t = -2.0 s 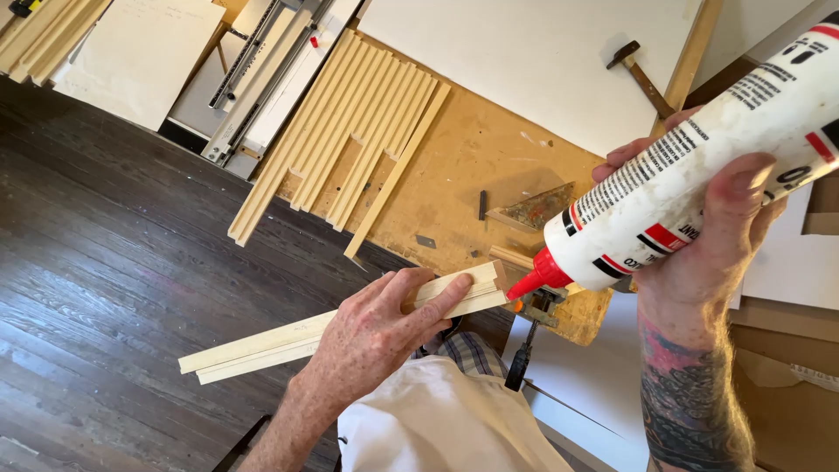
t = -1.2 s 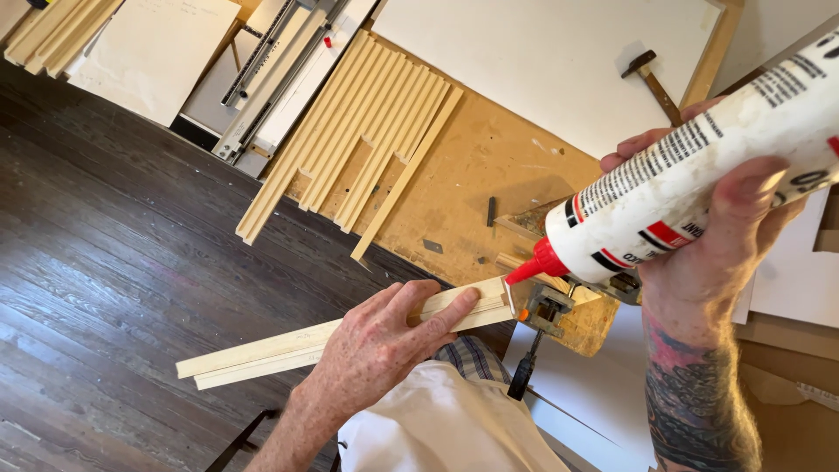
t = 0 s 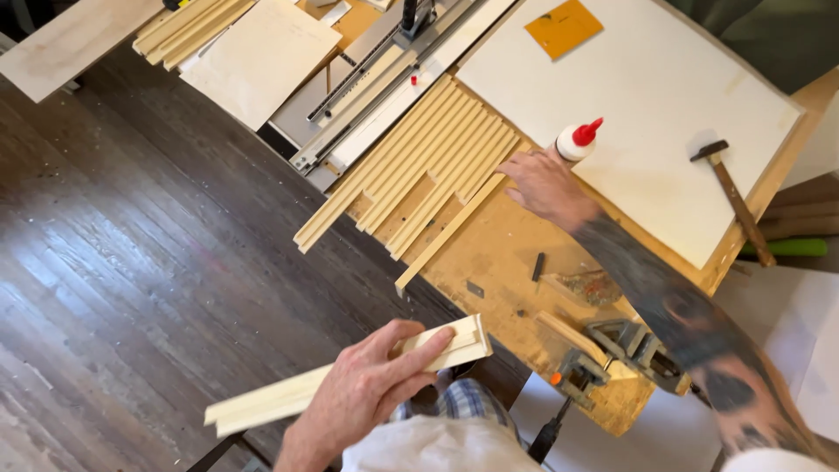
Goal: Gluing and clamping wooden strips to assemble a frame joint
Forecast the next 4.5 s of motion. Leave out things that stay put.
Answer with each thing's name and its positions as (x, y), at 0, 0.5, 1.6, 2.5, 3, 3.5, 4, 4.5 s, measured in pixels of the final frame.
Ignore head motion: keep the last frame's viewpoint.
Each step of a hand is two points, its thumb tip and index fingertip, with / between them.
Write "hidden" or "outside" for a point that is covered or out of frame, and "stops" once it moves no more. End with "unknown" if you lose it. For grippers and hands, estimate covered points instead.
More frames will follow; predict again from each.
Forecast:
longer pale wooden frame strip: (330, 375) (411, 362) (415, 385) (419, 385) (406, 391) (405, 400) stops
shorter pale wooden frame strip: (328, 399) (402, 383) (403, 405) (406, 406) (394, 413) (390, 425) stops
left hand: (431, 374)/(448, 332) (503, 418)/(549, 390) (516, 456)/(564, 424) (519, 455)/(569, 426) (522, 435)/(570, 415) (518, 430)/(568, 422) (515, 435)/(562, 420) (513, 459)/(559, 424)
right hand: (507, 193)/(496, 174) (633, 417)/(603, 390) (648, 456)/(620, 447) (657, 470)/(632, 459) outside/(615, 467) outside/(611, 447) outside/(595, 464) outside

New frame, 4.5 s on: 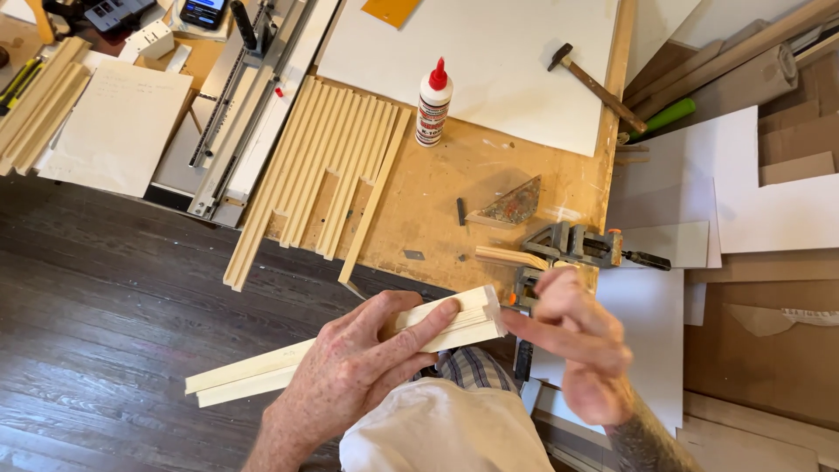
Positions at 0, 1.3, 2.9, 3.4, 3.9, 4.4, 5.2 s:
longer pale wooden frame strip: (312, 349) (434, 326) (62, 288) outside (82, 189) (255, 175) (581, 197)
shorter pale wooden frame strip: (304, 374) (445, 346) (78, 289) (14, 223) (96, 191) (280, 211) (522, 244)
left hand: (432, 356)/(451, 306) (427, 375)/(436, 328) (98, 283)/(49, 268) (96, 198)/(14, 196) (112, 207)/(102, 172) (388, 216)/(391, 214) (553, 284)/(571, 281)
right hand: (585, 382)/(508, 321) (599, 353)/(571, 330) (229, 38)/outside (228, 40)/(234, 0) (160, 67)/(150, 43) (302, 170)/(262, 130) (581, 214)/(595, 170)

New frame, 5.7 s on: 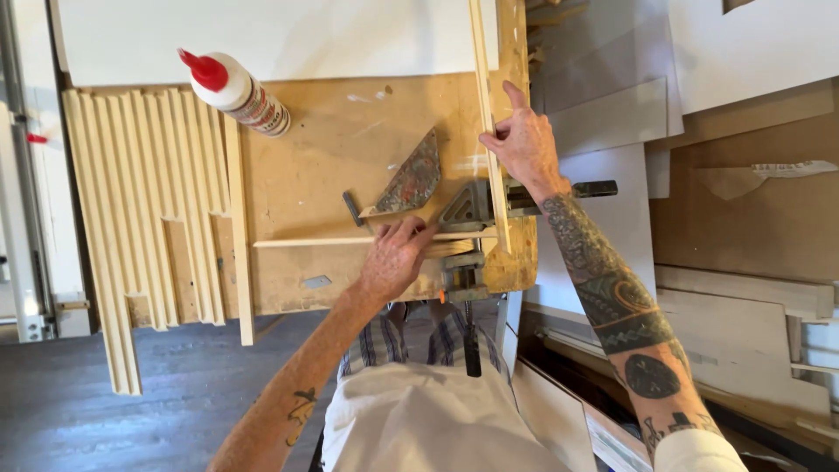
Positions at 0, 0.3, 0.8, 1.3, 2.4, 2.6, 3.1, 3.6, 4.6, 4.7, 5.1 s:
shorter pale wooden frame strip: (367, 240) (366, 246) (373, 249) (380, 246) (375, 252) (372, 251) (373, 252) (383, 250) stops
paint-stained triangular plate: (410, 182) (410, 182) (410, 182) (410, 182) (410, 182) (410, 182) (410, 182) (425, 170) (470, 202) stops
short mitred wooden block: (443, 248) (443, 248) (443, 248) (462, 249) (456, 255) (454, 254) (451, 255) (454, 252) (454, 252) (454, 252) (477, 243)
left hand: (424, 247)/(435, 230) (436, 257)/(428, 238) (425, 275)/(430, 242) (436, 256)/(453, 245) (437, 262)/(447, 246) (435, 264)/(445, 246) (440, 269)/(446, 246) (407, 186)/(412, 155) (453, 217)/(456, 188) (452, 216)/(454, 187) (461, 267)/(472, 248)
right hand: (481, 138)/(505, 84) (482, 127)/(496, 76) (473, 129)/(501, 83) (483, 145)/(506, 111) (479, 146)/(501, 111) (479, 149)/(498, 114) (480, 142)/(498, 114) (486, 151)/(499, 120) (485, 150)/(497, 121) (488, 149)/(502, 120) (501, 338)/(512, 317)

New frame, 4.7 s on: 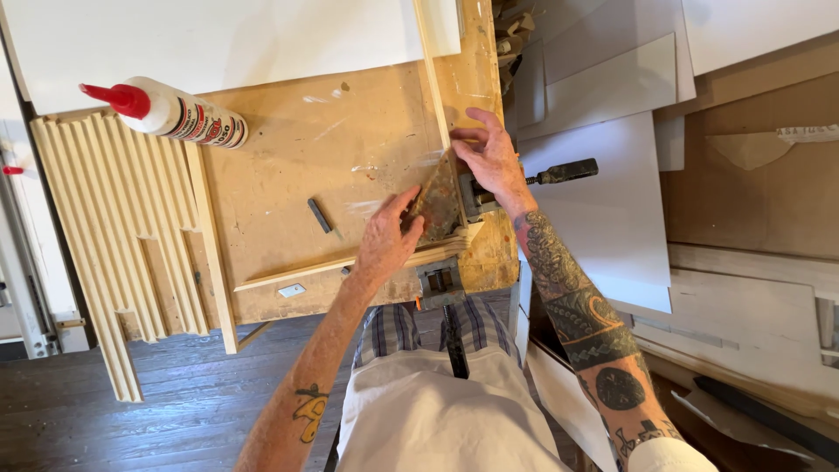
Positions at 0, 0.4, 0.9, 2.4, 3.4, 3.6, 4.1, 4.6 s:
paint-stained triangular plate: (439, 203) (437, 202) (436, 199) (439, 197) (443, 194) (444, 190) (445, 186) (449, 184)
short mitred wooden block: (430, 254) (450, 244) stops
left hand: (418, 219)/(419, 188) (430, 272)/(439, 253) (435, 268)/(437, 250) (432, 271)/(434, 249) (424, 264)/(451, 240) (416, 261)/(452, 240) (421, 259)/(451, 238) (427, 250)/(456, 236)
right hand: (453, 145)/(467, 111) (474, 344)/(488, 321) (462, 352)/(451, 352) (437, 351)/(444, 338) (460, 338)/(419, 355) (453, 343)/(432, 366) (391, 301)/(441, 279) (389, 261)/(423, 269)

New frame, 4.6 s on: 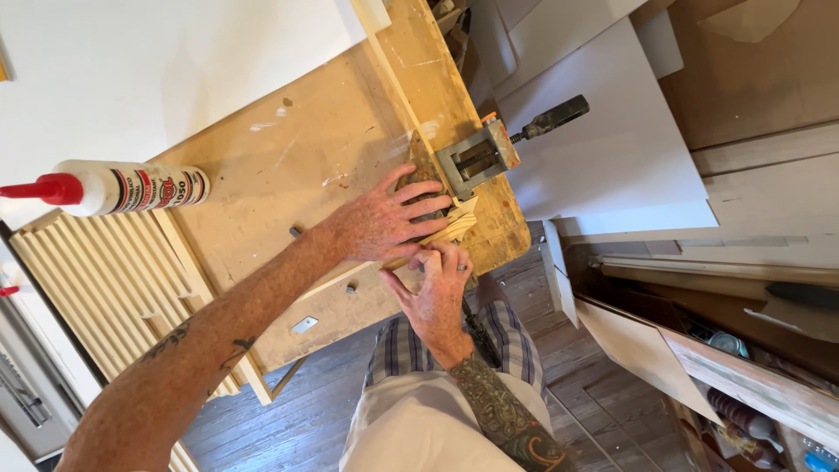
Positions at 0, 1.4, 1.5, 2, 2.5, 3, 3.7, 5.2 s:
left hand: (420, 247)/(445, 223) (425, 247)/(438, 235) (425, 247)/(438, 235) (435, 248)/(440, 212) (439, 248)/(446, 210) (441, 248)/(451, 210) stops
right hand: (383, 271)/(419, 269) (476, 345)/(475, 329) (478, 340)/(468, 335) (403, 113)/(406, 95) (405, 109)/(406, 90) (410, 116)/(409, 98) (554, 113)/(565, 130) (561, 136)/(553, 113)

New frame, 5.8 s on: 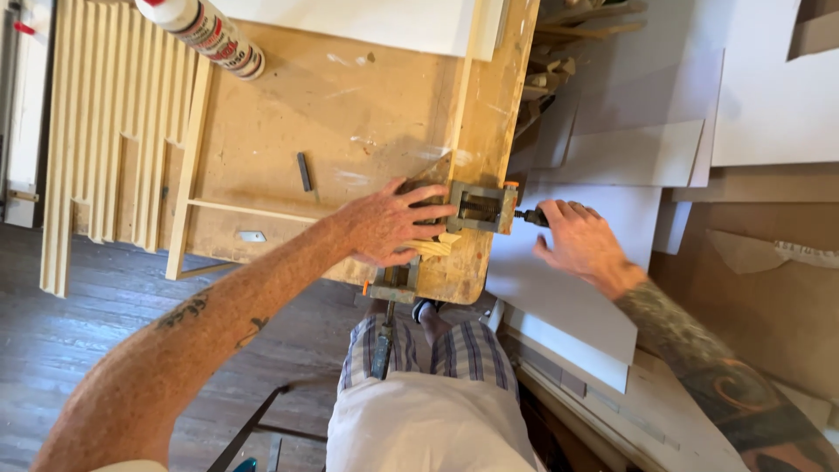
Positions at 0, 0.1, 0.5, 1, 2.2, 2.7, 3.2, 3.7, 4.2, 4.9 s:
shorter pale wooden frame strip: (308, 219) (308, 219) (308, 219) (308, 219) (340, 227) stops
paint-stained triangular plate: (430, 181) (431, 183) (427, 185) (425, 188) (415, 208) stops
short mitred wooden block: (431, 248) (430, 248) (424, 250) (395, 245) (397, 245) (387, 244) stops
left hand: (413, 254)/(436, 233) (413, 253)/(436, 232) (411, 253)/(433, 230) (409, 254)/(431, 230) (329, 234)/(339, 224) (326, 234)/(338, 224) (331, 229)/(345, 220) stops
right hand: (539, 235)/(549, 218) (532, 232)/(548, 219) (530, 229)/(543, 232) (406, 335)/(363, 346) (376, 253)/(428, 243) (379, 256)/(419, 242) stops

